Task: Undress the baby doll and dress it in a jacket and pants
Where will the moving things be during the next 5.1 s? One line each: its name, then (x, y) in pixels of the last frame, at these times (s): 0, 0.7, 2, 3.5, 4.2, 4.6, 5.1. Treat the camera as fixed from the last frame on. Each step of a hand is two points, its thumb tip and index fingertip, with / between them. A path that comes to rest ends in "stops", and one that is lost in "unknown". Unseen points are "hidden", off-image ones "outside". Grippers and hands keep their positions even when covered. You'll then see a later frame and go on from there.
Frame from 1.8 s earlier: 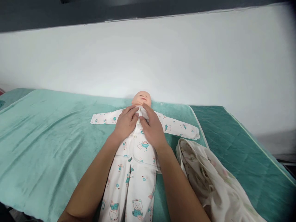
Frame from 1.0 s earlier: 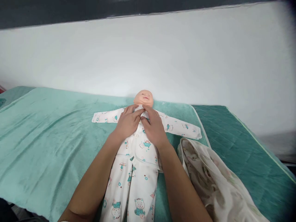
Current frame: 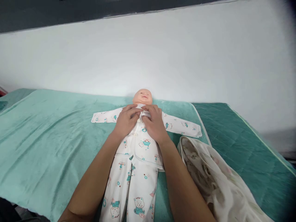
left hand: (138, 113)/(144, 111) (138, 113)/(142, 110) (138, 113)/(140, 110) (134, 122)/(136, 123) (137, 123)/(138, 123) (136, 123)/(136, 124) (134, 122)/(136, 125)
right hand: (146, 117)/(141, 110) (145, 115)/(145, 110) (145, 111)/(143, 110) (138, 124)/(138, 120) (138, 122)/(139, 122) stops

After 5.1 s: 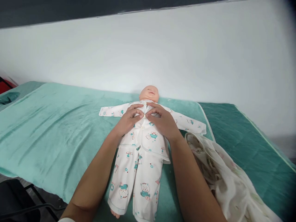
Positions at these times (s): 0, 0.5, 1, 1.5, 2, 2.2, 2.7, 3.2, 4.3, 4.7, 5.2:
white printed baby jacket: (146, 127) (146, 127) (146, 127) (146, 127) (145, 122) stops
left hand: (143, 115)/(145, 118) (144, 116)/(145, 116) (145, 117)/(145, 116) (144, 116)/(144, 114) (144, 126)/(143, 128) (145, 129)/(144, 130) (144, 129)/(142, 130) (143, 130)/(142, 131) (145, 131)/(142, 128) (141, 128)/(143, 128) (143, 130)/(143, 129)
right hand: (148, 115)/(147, 116) (148, 115)/(147, 116) (147, 113)/(147, 118) (145, 115)/(148, 116) (149, 123)/(147, 122) (147, 132)/(148, 128) (145, 130)/(146, 131) stops

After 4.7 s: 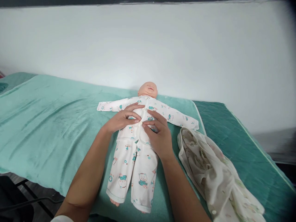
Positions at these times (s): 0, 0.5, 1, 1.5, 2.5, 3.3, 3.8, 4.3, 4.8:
white printed baby jacket: (144, 115) (144, 115) (143, 115) (163, 111) (165, 117) (165, 122) (118, 126) (118, 126) (123, 125)
baby doll: (142, 119) (142, 119) (142, 119) (142, 119) (142, 119) (142, 119) (140, 118) (142, 119) (150, 119)
left hand: (140, 121)/(142, 122) (142, 123)/(142, 123) (142, 118)/(140, 120) (124, 103)/(124, 100) (115, 101)/(116, 102) (118, 107)/(125, 97) (122, 103)/(124, 97) (120, 103)/(122, 100) (114, 107)/(120, 101)
right hand: (145, 124)/(143, 124) (144, 123)/(144, 124) (142, 126)/(145, 127) (164, 118)/(168, 113) (168, 105)/(166, 101) (166, 110)/(160, 107) (136, 101)/(133, 97) (125, 106)/(125, 104) (135, 99)/(136, 98)

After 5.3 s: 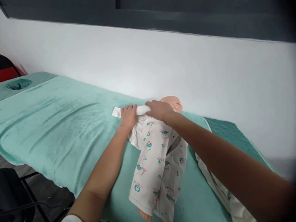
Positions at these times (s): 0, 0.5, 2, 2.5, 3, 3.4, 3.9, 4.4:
white printed baby jacket: (136, 133) (134, 132) (185, 135) (185, 136) (181, 136) (188, 142) stops
baby doll: (164, 131) (161, 129) (157, 121) (155, 121) (152, 120) (153, 122) (159, 125) (159, 125)
left hand: (134, 113)/(137, 108) (139, 114)/(138, 110) (174, 121)/(174, 119) (179, 122)/(180, 121) (172, 113)/(176, 111) (180, 119)/(181, 115) (151, 110)/(151, 108) (151, 121)/(146, 117)
right hand: (147, 112)/(147, 109) (177, 116)/(172, 113) (195, 124)/(190, 121) (194, 124)/(189, 121) (196, 123)/(193, 120) (216, 128)/(220, 117) (175, 119)/(173, 112) (163, 126)/(167, 120)

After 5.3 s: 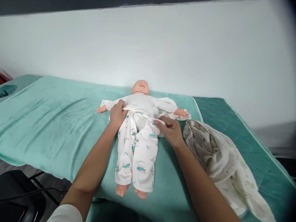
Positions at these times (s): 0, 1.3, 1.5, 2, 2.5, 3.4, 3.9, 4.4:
white printed baby pants: (138, 148) (137, 143) (138, 147) (136, 151) (134, 158) outside hidden hidden
left hand: (125, 109)/(124, 108) (127, 119)/(128, 116) (127, 132)/(127, 132) (129, 138)/(126, 134) (125, 154)/(122, 154) outside unknown
right hand: (153, 120)/(161, 128) (149, 124)/(155, 124) (151, 123)/(154, 126) (145, 150)/(148, 149) (139, 171)/(147, 155) unknown

